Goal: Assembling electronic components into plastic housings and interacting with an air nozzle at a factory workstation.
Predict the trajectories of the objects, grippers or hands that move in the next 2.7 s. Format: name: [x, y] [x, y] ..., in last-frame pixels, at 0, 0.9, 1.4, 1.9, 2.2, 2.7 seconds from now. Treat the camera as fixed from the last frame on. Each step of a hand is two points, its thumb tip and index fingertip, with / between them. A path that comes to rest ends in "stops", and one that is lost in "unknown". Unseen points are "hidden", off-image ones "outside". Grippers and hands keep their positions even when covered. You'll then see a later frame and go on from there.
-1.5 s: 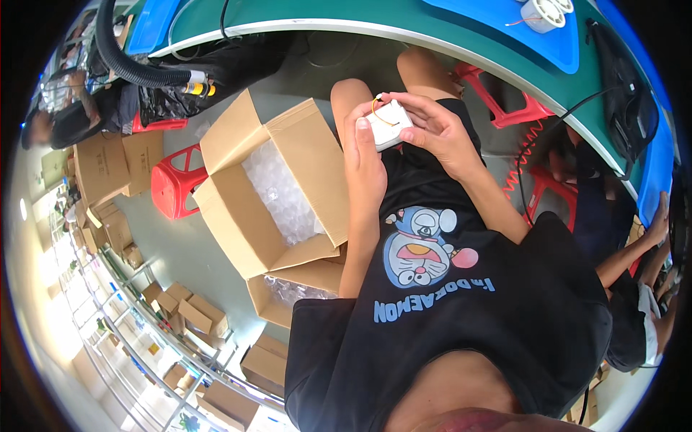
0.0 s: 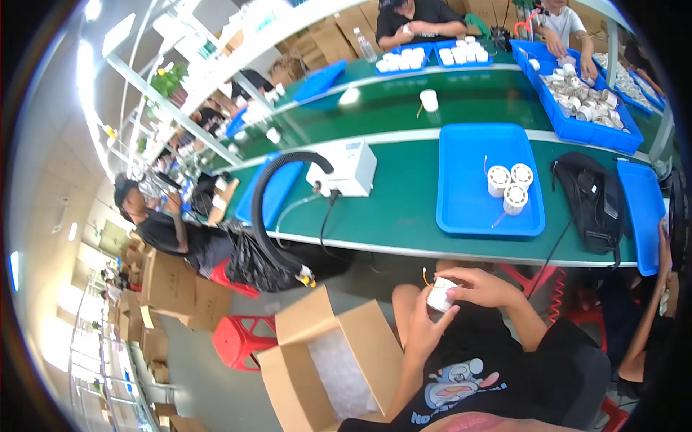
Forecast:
white cylindrical component with wires: [441, 295] [494, 87] [485, 93] [477, 98] stops
left hand: [456, 309]/[434, 287] [412, 205]/[392, 198] [417, 202]/[396, 193] [404, 206]/[386, 197] [481, 327]/[506, 314] unknown
right hand: [448, 304]/[439, 279] [490, 86]/[496, 71] [487, 93]/[493, 78] unknown

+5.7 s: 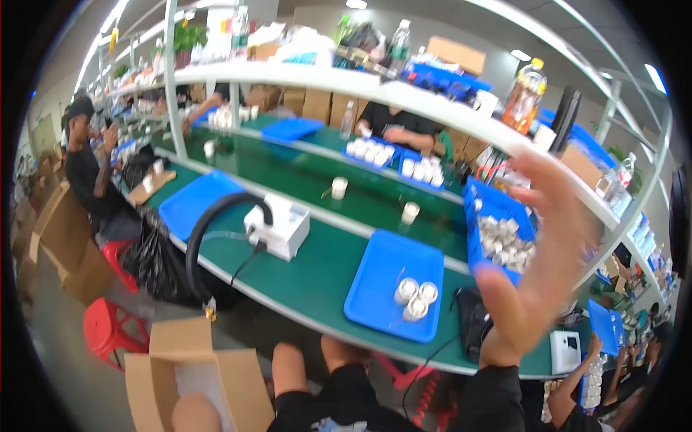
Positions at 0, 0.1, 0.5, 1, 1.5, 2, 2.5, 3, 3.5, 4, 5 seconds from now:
white cylindrical component with wires: [405, 291] [405, 291] [410, 283] [394, 254] [278, 289] [235, 314] [263, 341] [331, 383] [321, 381] [355, 375] [360, 385]
clear plastic cap: hidden hidden hidden hidden hidden hidden hidden [217, 321] [251, 354] [321, 391] [301, 384]
right hand: [477, 266]/[530, 160] [414, 255]/[428, 218] [411, 290]/[415, 271] [391, 255]/[407, 236] [281, 277]/[281, 273] [236, 302]/[226, 314] [264, 332]/[259, 334] [340, 372]/[333, 381] [329, 371]/[321, 375] [365, 363]/[348, 363] [360, 391]/[359, 374]

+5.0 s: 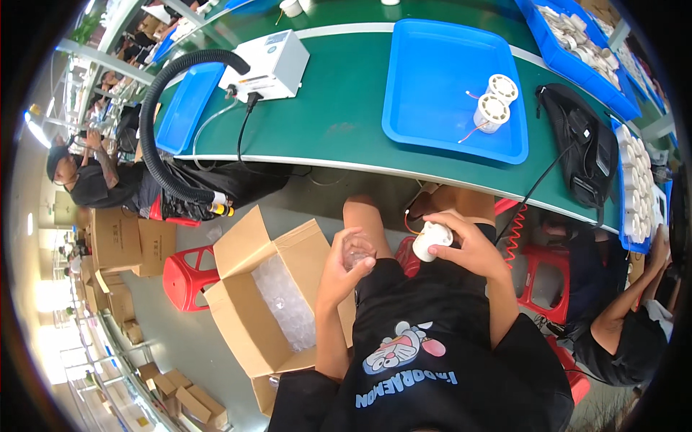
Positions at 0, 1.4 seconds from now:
white cylindrical component with wires: [432, 241] [404, 263]
clear plastic cap: [358, 254] [389, 275]
left hand: [375, 260]/[360, 228] [409, 283]/[395, 244]
right hand: [433, 249]/[428, 223] [420, 280]/[408, 235]

